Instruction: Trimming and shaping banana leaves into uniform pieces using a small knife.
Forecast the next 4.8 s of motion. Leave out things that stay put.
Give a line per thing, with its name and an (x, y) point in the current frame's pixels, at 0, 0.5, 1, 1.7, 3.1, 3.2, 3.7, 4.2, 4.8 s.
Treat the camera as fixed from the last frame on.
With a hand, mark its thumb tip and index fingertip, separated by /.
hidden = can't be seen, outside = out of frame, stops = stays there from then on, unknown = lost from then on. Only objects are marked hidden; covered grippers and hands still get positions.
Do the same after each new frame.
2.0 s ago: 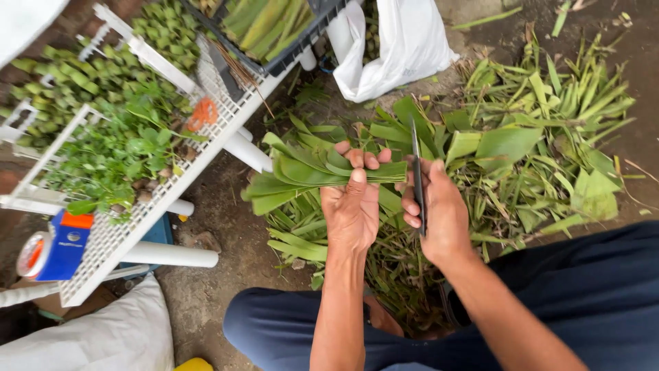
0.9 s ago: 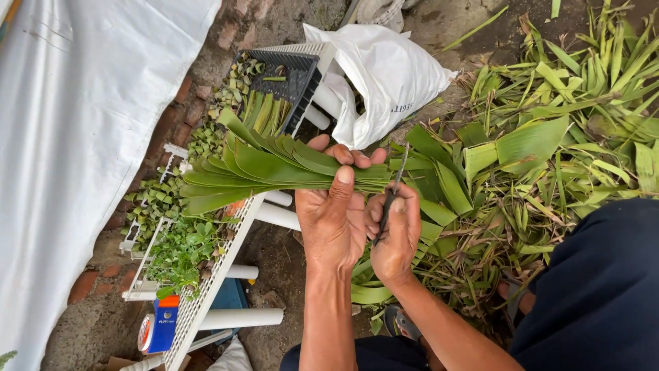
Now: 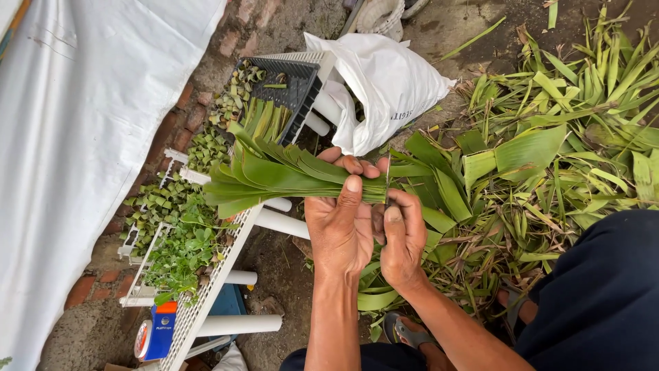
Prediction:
bundle of green banana leaf strips: (299, 177) (298, 184) (306, 192) (303, 190) (298, 194) (295, 199) (282, 203) (302, 208) (305, 205)
small knife with black handle: (387, 198) (411, 188) (411, 190) (414, 203) (386, 219) (387, 217) (392, 205) (388, 213) (398, 202)
left hand: (358, 181)/(339, 152) (377, 184)/(363, 164) (352, 191)/(324, 152) (341, 184)/(315, 148) (331, 191)/(310, 161) (329, 193)/(308, 163) (326, 206)/(310, 174) (315, 210)/(314, 189) (296, 212)/(333, 197)
right hand: (402, 212)/(388, 196) (423, 201)/(389, 207) (394, 188)/(394, 204) (413, 216)/(387, 215) (394, 221)/(374, 226) (400, 223)/(378, 224) (384, 210)/(366, 219) (358, 234)/(362, 237) (372, 217)/(368, 208)

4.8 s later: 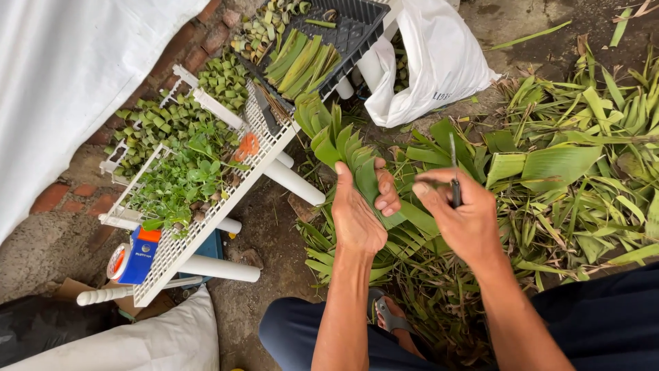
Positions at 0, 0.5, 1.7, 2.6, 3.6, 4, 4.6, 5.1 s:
bundle of green banana leaf strips: (350, 160) (364, 164) (355, 171) (400, 175) (402, 173) (404, 169) (408, 176) (402, 171)
small knife with black handle: (455, 180) (395, 184) (469, 199) (455, 160) (456, 164) (464, 167) (473, 158) (449, 176)
left hand: (339, 165)/(382, 159) (354, 171)/(372, 177) (369, 174)/(379, 184) (398, 189)/(421, 189) (411, 187)/(427, 189) (412, 189)/(428, 191) (397, 181)/(430, 187) (390, 181)/(420, 205)
right hand: (420, 190)/(418, 180) (397, 203)/(376, 178) (437, 229)/(432, 208) (412, 191)/(422, 158) (402, 192)/(410, 174) (408, 198)/(417, 184) (427, 171)/(442, 146) (407, 187)/(439, 141)

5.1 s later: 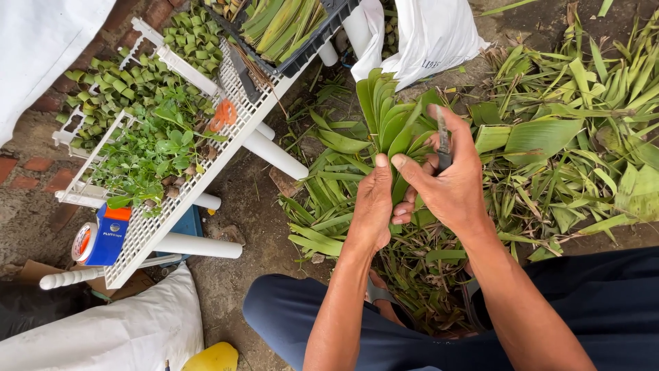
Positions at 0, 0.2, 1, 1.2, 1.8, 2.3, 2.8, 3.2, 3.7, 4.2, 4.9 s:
bundle of green banana leaf strips: (393, 142) (391, 143) (386, 144) (378, 146) (383, 152) (358, 161) (376, 156) (385, 153) (355, 159) (328, 162) (333, 163)
small knife with black handle: (444, 147) (440, 143) (426, 143) (433, 142) (437, 136) (437, 144) (412, 142) (409, 142) (424, 144) (400, 200) (411, 196)
left hand: (380, 153)/(411, 178) (377, 153)/(415, 176) (377, 162)/(403, 167) (377, 165)/(390, 160) (389, 173)/(409, 174) (363, 170)/(381, 170) (385, 182)/(389, 178) (385, 186)/(375, 168) (359, 169)/(373, 169) (329, 161)/(344, 157) (335, 165)/(348, 167)
right hand: (399, 159)/(434, 108) (393, 155)/(432, 103) (385, 162)/(430, 118) (390, 159)/(435, 113) (393, 153)/(425, 111) (406, 154)/(405, 139) (371, 168)/(398, 146) (376, 174)/(399, 146) (404, 154)/(412, 144) (377, 213)/(377, 210) (389, 206)/(386, 203)

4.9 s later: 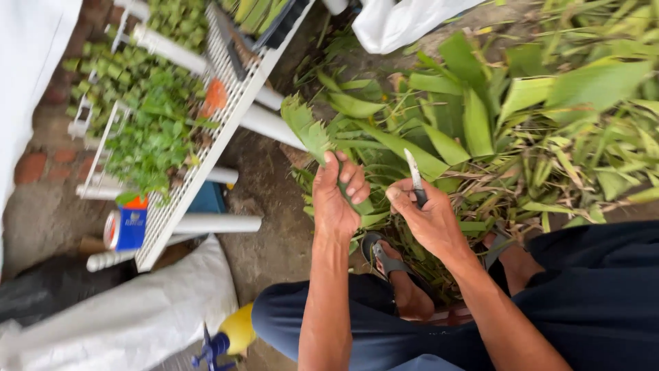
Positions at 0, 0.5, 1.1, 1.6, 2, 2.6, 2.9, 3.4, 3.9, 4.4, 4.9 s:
bundle of green banana leaf strips: (327, 155) (344, 160) (367, 158) (361, 137) (378, 125) (375, 134) (380, 148) (378, 142) (415, 164) (388, 167) (377, 164)
small knife with black handle: (417, 185) (425, 188) (414, 218) (475, 203) (482, 203) (464, 219) (462, 233) (498, 197) (483, 155) (597, 131) (439, 235)
left hand: (330, 156)/(345, 157) (348, 160)/(360, 153) (362, 148)/(375, 148) (362, 144)/(381, 129) (381, 142)/(403, 128) (376, 139)/(394, 129) (376, 140)/(392, 132) (384, 148)/(404, 143) (420, 186)/(434, 173) (392, 177)/(408, 181) (372, 150)/(384, 146)
right hand: (392, 198)/(390, 193) (434, 192)/(413, 186) (409, 226)/(416, 215) (455, 207)/(428, 204) (438, 209)/(438, 202) (476, 220)/(437, 202) (448, 231)/(451, 220) (491, 206)/(482, 200) (446, 168)/(444, 146) (533, 126)/(539, 142) (433, 236)/(435, 228)

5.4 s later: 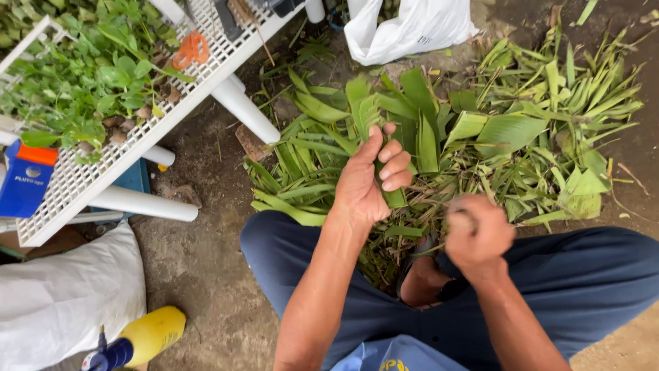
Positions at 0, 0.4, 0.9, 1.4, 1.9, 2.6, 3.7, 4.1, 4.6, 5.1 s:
bundle of green banana leaf strips: (376, 142) (396, 130) (424, 152) (441, 167) (437, 162) (437, 161) (434, 149) (423, 157) (426, 160) (414, 158)
small knife with black handle: (468, 199) (503, 182) (470, 188) (460, 188) (454, 179) (455, 172) (458, 153) (450, 158) (457, 163) (442, 155)
left hand: (374, 132)/(392, 131) (401, 150)/(419, 156) (419, 163)/(433, 179) (436, 182)/(444, 182) (436, 174)/(443, 180) (432, 172)/(442, 177) (415, 134)/(444, 172) (422, 170)/(431, 175) (428, 177)/(436, 169) (418, 168)/(408, 188)
right hand: (449, 209)/(446, 204) (478, 193)/(485, 156) (480, 183)/(448, 146) (467, 188)/(443, 167) (462, 179)/(443, 171) (464, 171)/(446, 170) (464, 146)/(455, 166) (457, 153)/(442, 168) (456, 158)/(487, 175) (447, 156)/(471, 173)

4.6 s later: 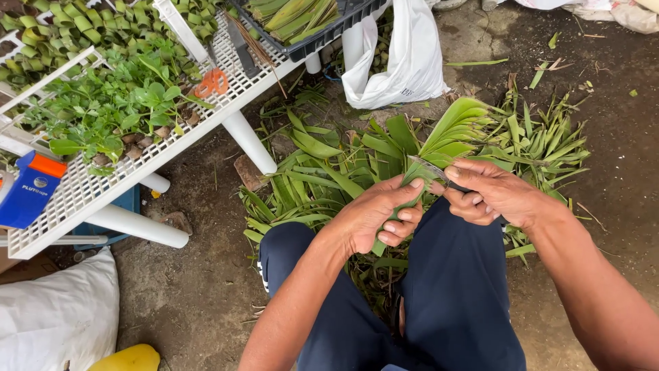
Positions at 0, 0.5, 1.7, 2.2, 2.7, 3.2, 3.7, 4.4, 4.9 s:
bundle of green banana leaf strips: (420, 173) (411, 169) (408, 146) (411, 145) (407, 145) (406, 147) (406, 148) (411, 148) (402, 153)
small knife with black handle: (445, 178) (433, 172) (423, 129) (428, 130) (425, 129) (424, 129) (423, 129) (426, 133) (419, 133)
left hand: (424, 185)/(428, 183) (415, 177)/(406, 195) (356, 122)/(418, 154) (365, 124)/(428, 154) (409, 144)/(414, 164) (404, 139)/(417, 164) (375, 125)/(431, 144) (416, 143)/(421, 161) (377, 127)/(412, 170)
right hand: (444, 174)/(471, 189) (437, 172)/(457, 187) (438, 127)/(406, 114) (441, 128)/(409, 116) (438, 130)/(407, 118) (441, 131)/(408, 114) (439, 130)/(409, 119) (441, 134)/(421, 145) (432, 137)/(412, 143)

